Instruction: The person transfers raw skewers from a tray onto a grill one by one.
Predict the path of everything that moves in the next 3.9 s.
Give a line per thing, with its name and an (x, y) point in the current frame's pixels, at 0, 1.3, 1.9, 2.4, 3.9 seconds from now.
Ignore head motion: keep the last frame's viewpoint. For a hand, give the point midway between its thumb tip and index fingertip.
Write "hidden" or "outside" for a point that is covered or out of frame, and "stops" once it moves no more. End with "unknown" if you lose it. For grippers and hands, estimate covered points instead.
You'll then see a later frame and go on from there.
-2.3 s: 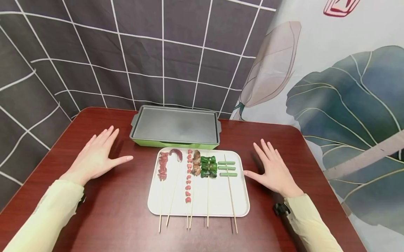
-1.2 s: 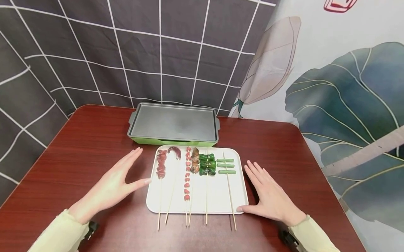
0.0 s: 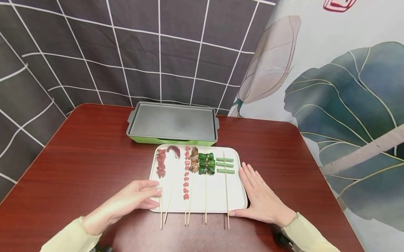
dark red meat skewer: (161, 175) (160, 172) (164, 169) (163, 157) (142, 123)
left hand: (160, 190) (159, 196) (160, 194) (157, 183) (138, 138)

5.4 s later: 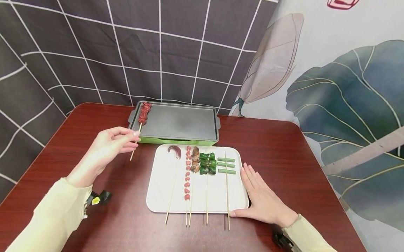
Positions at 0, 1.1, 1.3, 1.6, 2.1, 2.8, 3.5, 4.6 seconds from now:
curved octopus tentacle skewer: (175, 176) (175, 176) (175, 176) (175, 176) (175, 176) (175, 176) (174, 176) (190, 155)
left hand: (138, 135) (166, 168) (171, 177) (174, 186) (174, 193) (174, 199) (174, 199) (183, 181)

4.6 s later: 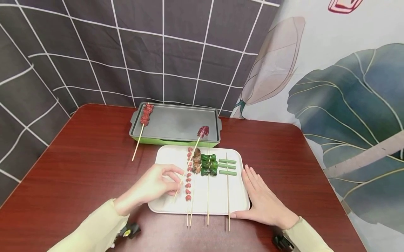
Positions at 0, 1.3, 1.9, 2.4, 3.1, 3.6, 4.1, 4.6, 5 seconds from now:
curved octopus tentacle skewer: (191, 156) (207, 129) (205, 131) (205, 130) (167, 123) (153, 125) stops
left hand: (184, 181) (210, 145) (208, 145) (208, 145) (167, 137) (152, 139) (161, 144) (179, 177) (183, 193)

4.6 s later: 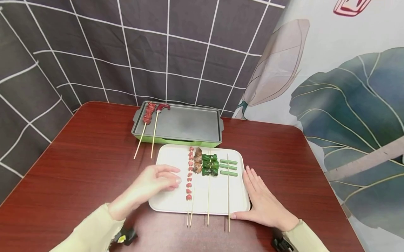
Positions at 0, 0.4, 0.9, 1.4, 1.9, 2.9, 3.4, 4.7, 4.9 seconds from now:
skewer of small pink meat pieces: (189, 178) (189, 178) (189, 178) (189, 178) (186, 179) (186, 176) (185, 174) (183, 151) (181, 142)
left hand: (181, 176) (185, 192) (186, 199) (188, 198) (186, 203) (182, 204) (180, 205) (176, 184) (175, 173)

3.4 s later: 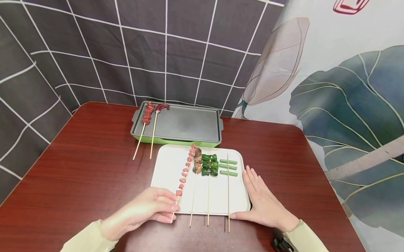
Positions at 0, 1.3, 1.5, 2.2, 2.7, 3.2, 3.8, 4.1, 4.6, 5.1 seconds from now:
skewer of small pink meat pieces: (184, 174) (182, 151) (180, 142) (175, 126) (170, 127) (169, 128) stops
left hand: (179, 206) (175, 185) (175, 174) (173, 147) (171, 145) (169, 148) (164, 150) (162, 147) (171, 155) (179, 167)

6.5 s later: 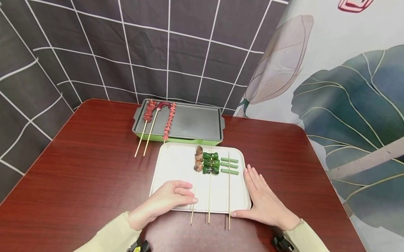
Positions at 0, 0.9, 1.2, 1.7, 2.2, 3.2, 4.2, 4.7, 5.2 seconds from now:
brown mushroom skewer: (198, 171) (198, 170) (198, 171) (198, 170) (198, 170) (201, 172) (195, 140) (189, 124) (184, 121)
left hand: (196, 194) (198, 193) (198, 194) (199, 194) (198, 195) (199, 198) (188, 168) (185, 148) (183, 139)

